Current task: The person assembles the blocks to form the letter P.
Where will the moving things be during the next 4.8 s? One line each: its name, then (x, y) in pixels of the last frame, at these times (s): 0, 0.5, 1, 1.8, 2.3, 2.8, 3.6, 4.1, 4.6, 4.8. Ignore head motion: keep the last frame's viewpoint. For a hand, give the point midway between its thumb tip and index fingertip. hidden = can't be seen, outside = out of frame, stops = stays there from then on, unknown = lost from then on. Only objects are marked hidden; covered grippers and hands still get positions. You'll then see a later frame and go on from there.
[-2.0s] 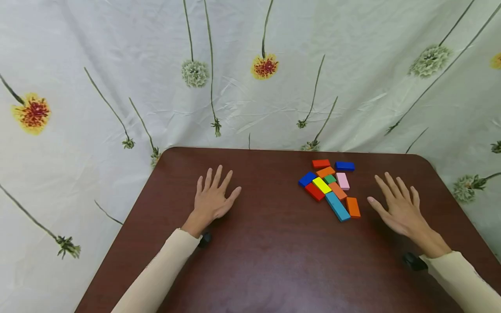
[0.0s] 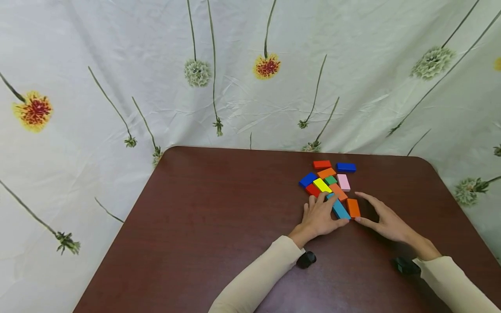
long light blue block: (339, 208) (340, 209) (339, 211) (326, 222) (284, 236) (266, 257) stops
bright orange block: (353, 208) (353, 208) (353, 208) (353, 208) (353, 208) (353, 208) (355, 211) (353, 209) (340, 206) (332, 206)
left hand: (334, 206) (332, 208) (331, 212) (317, 222) (276, 237) (259, 256) stops

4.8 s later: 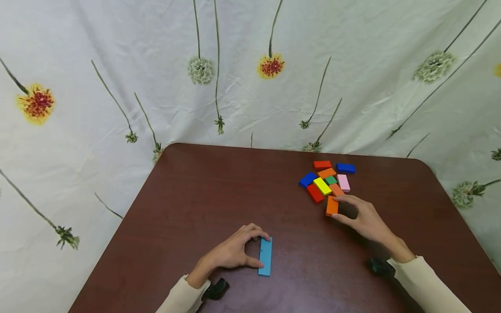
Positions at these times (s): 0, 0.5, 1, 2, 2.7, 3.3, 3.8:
bright orange block: (332, 206) (306, 209) (283, 214) (270, 223) stops
right hand: (322, 207) (297, 209) (273, 214) (261, 222) (259, 224) (259, 222) (264, 215)

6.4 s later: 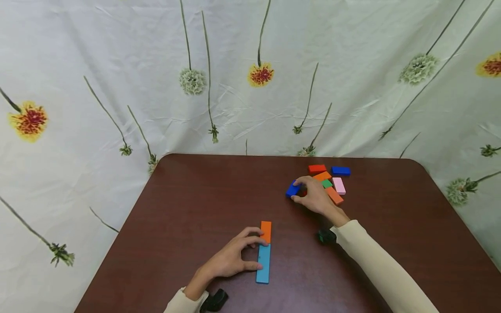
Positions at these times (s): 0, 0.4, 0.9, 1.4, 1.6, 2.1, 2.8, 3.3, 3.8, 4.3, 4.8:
dark blue block: (294, 190) (283, 198) (273, 203) (268, 209) stops
right hand: (283, 191) (273, 200) (264, 205) (258, 210) (257, 211) (256, 211) (256, 212) (266, 203) (286, 196) (298, 198) (300, 202)

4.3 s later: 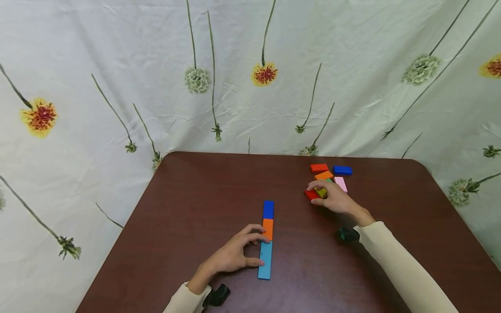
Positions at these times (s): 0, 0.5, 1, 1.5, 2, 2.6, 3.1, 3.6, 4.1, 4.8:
red block: (312, 195) (314, 198) (313, 199) (307, 195) (295, 192) (285, 192) (275, 192) (270, 191) stops
right hand: (299, 196) (302, 200) (301, 201) (294, 197) (283, 193) (272, 192) (263, 194) (258, 193) stops

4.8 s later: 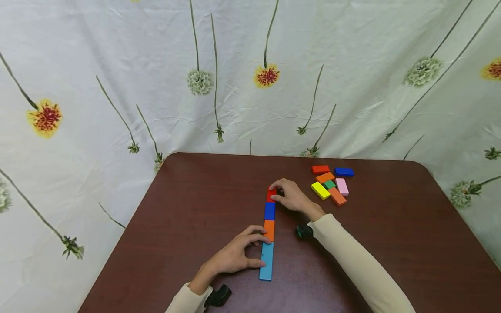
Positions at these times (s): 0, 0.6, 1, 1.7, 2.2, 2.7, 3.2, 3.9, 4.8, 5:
yellow block: (320, 190) (320, 190) (320, 190) (320, 190) (321, 190) (317, 194) (314, 194) (298, 186) (279, 177) (276, 176)
right hand: (260, 193) (262, 191) (279, 187) (304, 188) (307, 191) (303, 195) (302, 195) (286, 187) (266, 178) (263, 176)

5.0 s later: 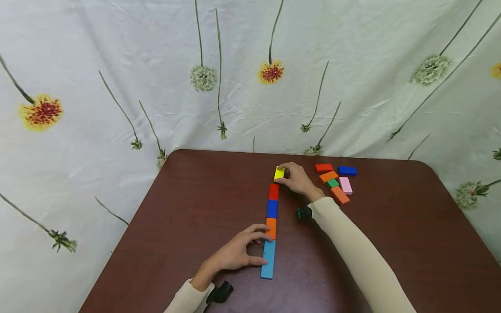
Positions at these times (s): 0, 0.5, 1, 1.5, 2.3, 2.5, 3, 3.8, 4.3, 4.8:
salmon orange block: (340, 196) (340, 196) (340, 196) (340, 196) (340, 196) (340, 196) (340, 196) (335, 196) (326, 192) (307, 182)
right hand: (266, 174) (264, 176) (265, 176) (263, 176) (297, 178) (314, 184) (324, 191) (323, 195) (314, 191) (296, 183)

